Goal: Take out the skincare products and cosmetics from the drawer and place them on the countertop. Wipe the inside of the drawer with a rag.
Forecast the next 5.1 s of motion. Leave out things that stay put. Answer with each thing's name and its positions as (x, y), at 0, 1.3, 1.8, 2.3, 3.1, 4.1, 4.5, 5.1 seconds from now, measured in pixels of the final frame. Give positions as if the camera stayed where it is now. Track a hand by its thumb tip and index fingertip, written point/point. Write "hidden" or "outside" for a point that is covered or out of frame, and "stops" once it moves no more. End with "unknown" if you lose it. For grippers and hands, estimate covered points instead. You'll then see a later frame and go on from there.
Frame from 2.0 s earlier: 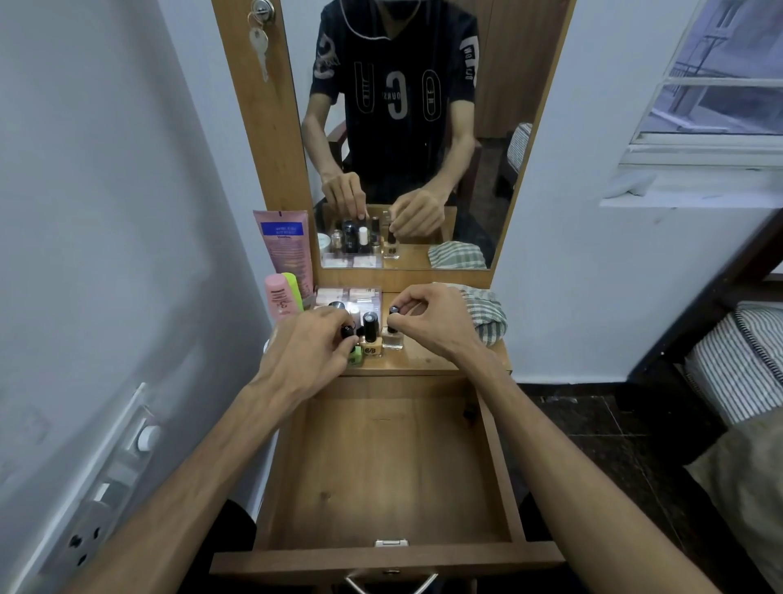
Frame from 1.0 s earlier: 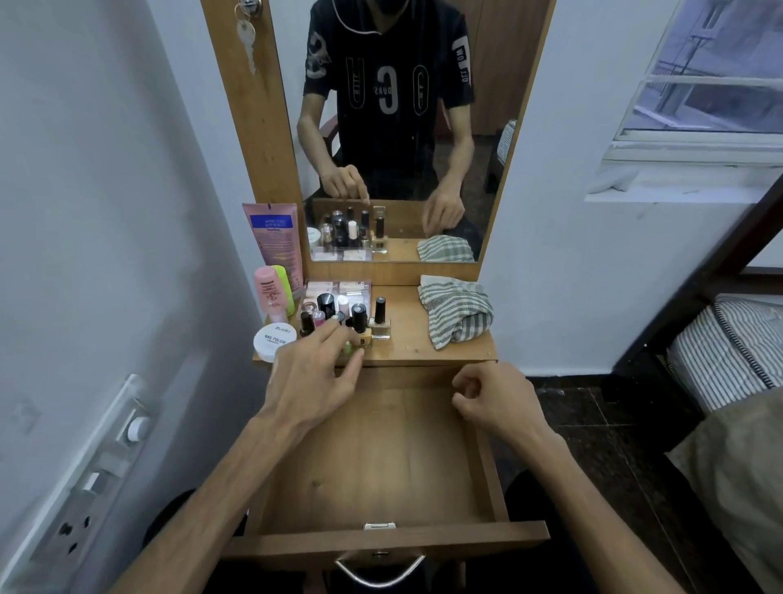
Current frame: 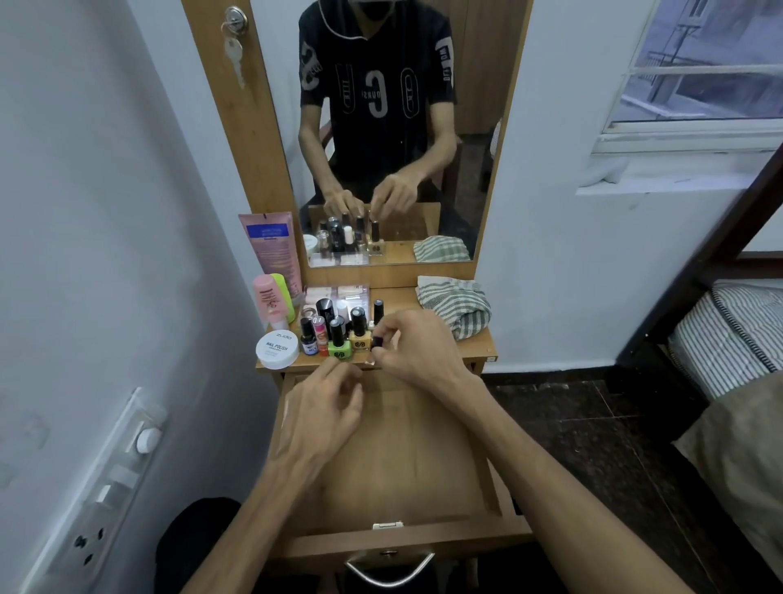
green and white striped rag: (456, 305) (442, 308) (445, 398) (411, 420) (294, 497) (298, 501) (415, 421) (307, 496)
small amber nail polish with black cap: (374, 353) (361, 343) stops
left hand: (358, 387)/(360, 380) (391, 397)/(394, 391) (308, 419)/(307, 408) (287, 431)/(287, 399) (287, 426)/(282, 394) (288, 424)/(289, 410) (289, 426)/(294, 419) (278, 428)/(286, 417)
right hand: (376, 347)/(374, 343) (442, 291)/(472, 291) (453, 386)/(462, 384) (432, 409)/(430, 413) (296, 468)/(306, 445) (312, 478)/(309, 458) (441, 420)/(432, 407) (328, 484)/(329, 443)

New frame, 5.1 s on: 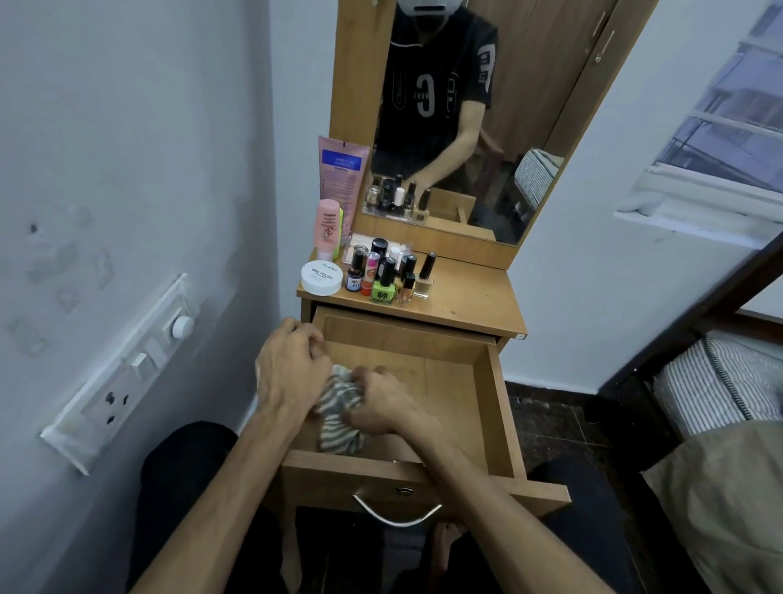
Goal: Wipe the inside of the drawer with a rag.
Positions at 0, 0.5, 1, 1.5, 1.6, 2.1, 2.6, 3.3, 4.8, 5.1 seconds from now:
green and white striped rag: (340, 410) (320, 337) (313, 440) (315, 465) (354, 472) (563, 479) (363, 339) (466, 359) (368, 470) (255, 481)
left hand: (311, 349)/(320, 342) (278, 335)/(294, 318) (272, 323)/(290, 313) (355, 378)/(374, 381) (393, 390)/(411, 396) (516, 420)/(524, 424) (345, 354)/(346, 350) (354, 383)/(361, 373) (325, 357)/(339, 360) (333, 406)/(346, 419)
right hand: (347, 416)/(350, 381) (338, 334)/(323, 322) (312, 413)/(318, 428) (325, 456)/(317, 438) (364, 466)/(359, 444) (567, 472)/(544, 447) (383, 361)/(369, 355) (475, 360)/(473, 359) (367, 481)/(356, 438) (289, 512)/(266, 498)

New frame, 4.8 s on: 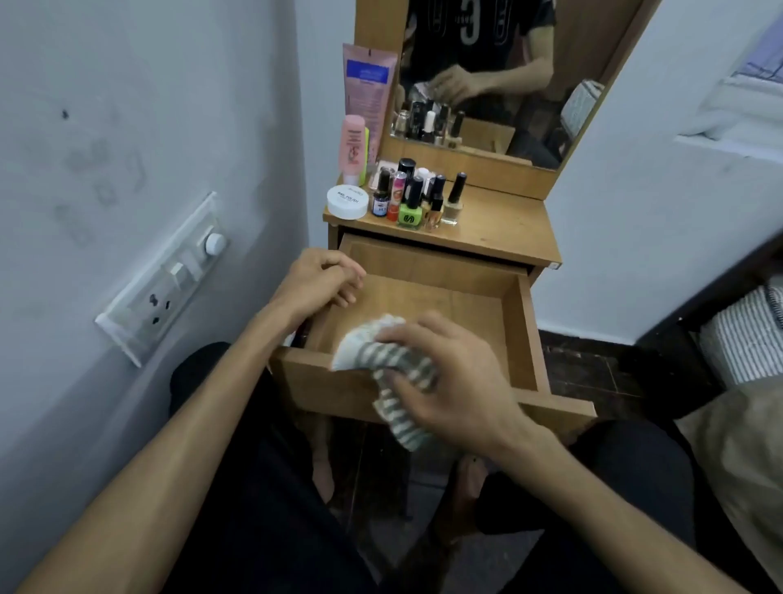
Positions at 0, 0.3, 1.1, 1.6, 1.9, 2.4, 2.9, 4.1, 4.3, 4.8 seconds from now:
green and white striped rag: (389, 371) (288, 398) (500, 568) (310, 442) (432, 507) outside (654, 317) (589, 332) (353, 254) (306, 325)
left hand: (350, 277)/(364, 280) (358, 323)/(370, 336) (370, 342)/(361, 349) (370, 332)/(374, 348) (372, 333)/(368, 346) (371, 340)/(366, 354) (381, 335)/(387, 343) (320, 259)/(333, 256) (281, 255)/(290, 247) (267, 260)/(279, 246)
right hand: (388, 380)/(378, 341) (317, 411)/(296, 397) (496, 509)/(482, 488) (330, 440)/(323, 427) (446, 469)/(435, 458) (567, 469)/(552, 448) (582, 300)/(571, 299) (492, 274)/(481, 268) (374, 254)/(362, 235) (293, 325)/(308, 318)

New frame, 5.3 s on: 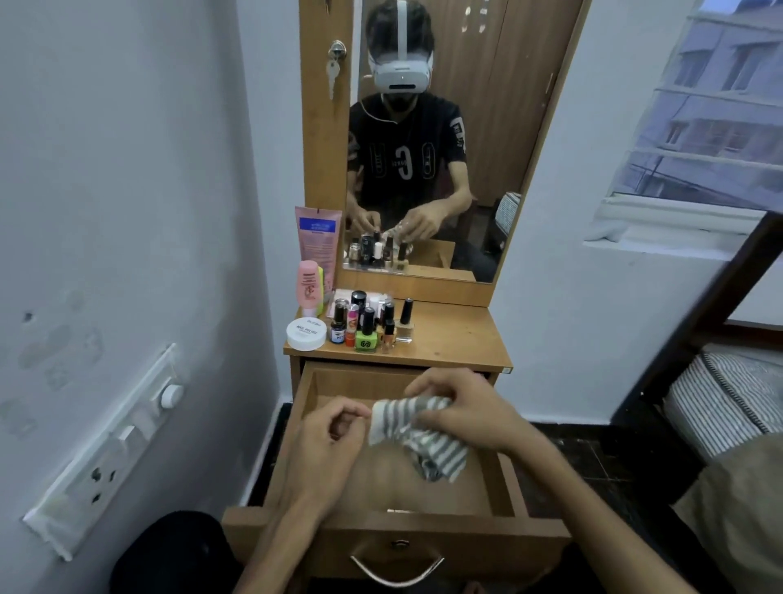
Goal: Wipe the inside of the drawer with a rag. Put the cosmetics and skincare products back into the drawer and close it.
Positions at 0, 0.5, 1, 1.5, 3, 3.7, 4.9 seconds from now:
green and white striped rag: (420, 435) (469, 285) (470, 301) stops
square beige nail polish with tall black cap: (405, 323) (405, 323) (405, 323) (411, 323) (465, 403) (471, 392) (471, 392)
yellow nail polish with black cap: (387, 318) (387, 318) (387, 318) (387, 318) (387, 318) (404, 328) (471, 413)
left hand: (360, 422)/(373, 418) (430, 373)/(440, 368) (393, 377)/(401, 374) (390, 376)/(396, 373) (447, 411)/(457, 409) (426, 398)/(432, 403) (454, 437)/(462, 434)
right hand: (417, 414)/(408, 399) (469, 297)/(463, 287) (456, 298)/(456, 284) (414, 304)/(411, 293) (424, 322)/(424, 304) (412, 309)/(405, 301) (461, 392)/(472, 383)

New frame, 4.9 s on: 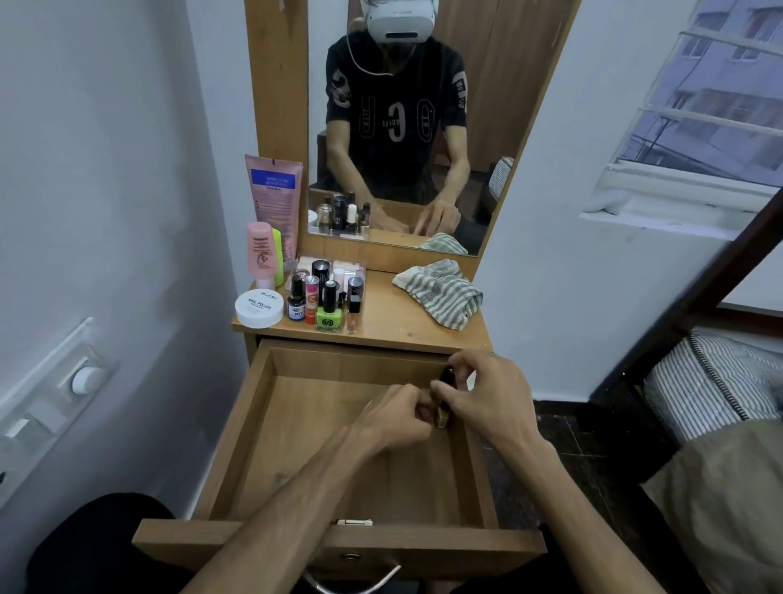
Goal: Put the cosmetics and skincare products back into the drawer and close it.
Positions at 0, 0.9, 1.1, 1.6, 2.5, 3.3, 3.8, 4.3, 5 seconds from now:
small amber nail polish with black cap: (354, 316) (432, 381) (448, 413) (447, 416) hidden hidden hidden hidden hidden
round nude nail polish with black cap: (355, 288) (355, 288) (355, 288) (355, 288) (403, 321) (451, 435) stops
lime green nail polish with black cap: (329, 309) (329, 309) (329, 309) (329, 309) (329, 309) (329, 309) (329, 309) (339, 321) (419, 380)
left hand: (424, 428)/(434, 424) (415, 417)/(423, 427) (422, 428)/(434, 434) (426, 443)/(434, 443) (403, 402)/(403, 402) (430, 441)/(435, 441) (422, 420)/(419, 417) (406, 391)/(400, 393) (412, 415)/(410, 415)
right hand: (434, 380)/(447, 369) (436, 371)/(434, 362) (456, 411)/(449, 401) (445, 420)/(442, 399) (401, 314)/(402, 297) (445, 439)/(437, 426) (380, 340)/(378, 321) (345, 304)/(342, 296) (425, 372)/(421, 364)

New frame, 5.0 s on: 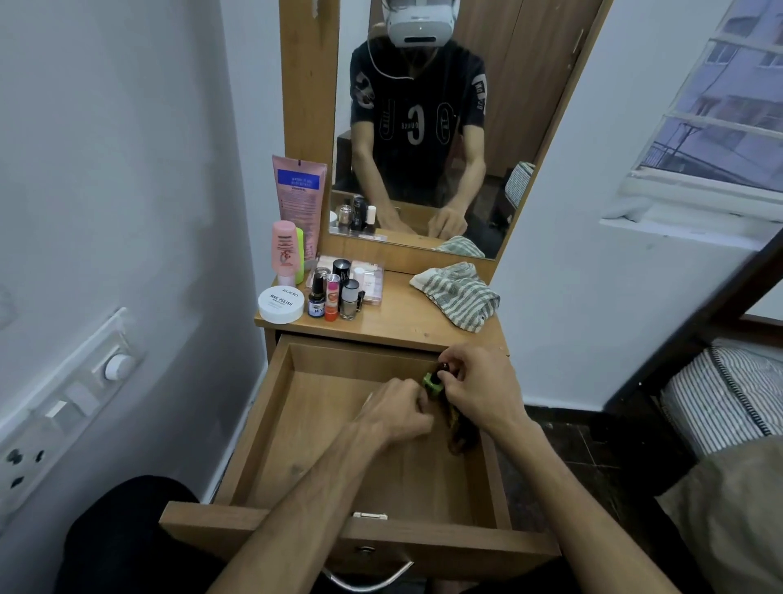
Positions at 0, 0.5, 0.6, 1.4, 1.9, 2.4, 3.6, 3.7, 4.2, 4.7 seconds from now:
dark nail polish with white cap: (360, 298) (360, 298) (360, 298) (365, 292) (418, 333) (447, 390) (444, 391) (444, 391) hidden hidden
silver-grey nail polish with black cap: (349, 301) (349, 301) (349, 301) (349, 301) (349, 301) (349, 301) (370, 303) (393, 316) (448, 400) (443, 408)
left hand: (427, 415)/(424, 415) (431, 425)/(433, 413) (432, 424)/(435, 412) (419, 395)/(421, 400) (420, 401)/(420, 402) (424, 418)/(425, 419) (416, 399)/(412, 407) (416, 400)/(415, 404) (427, 424)/(432, 422) (423, 420)/(428, 423)
right hand: (441, 373)/(437, 365) (452, 377)/(442, 366) (448, 367)/(442, 359) (369, 276)/(362, 266) (430, 313)/(425, 309) (452, 384)/(446, 384) (367, 300)/(372, 299) (387, 315)/(392, 312) (443, 401)/(441, 387) (405, 325)/(405, 310)

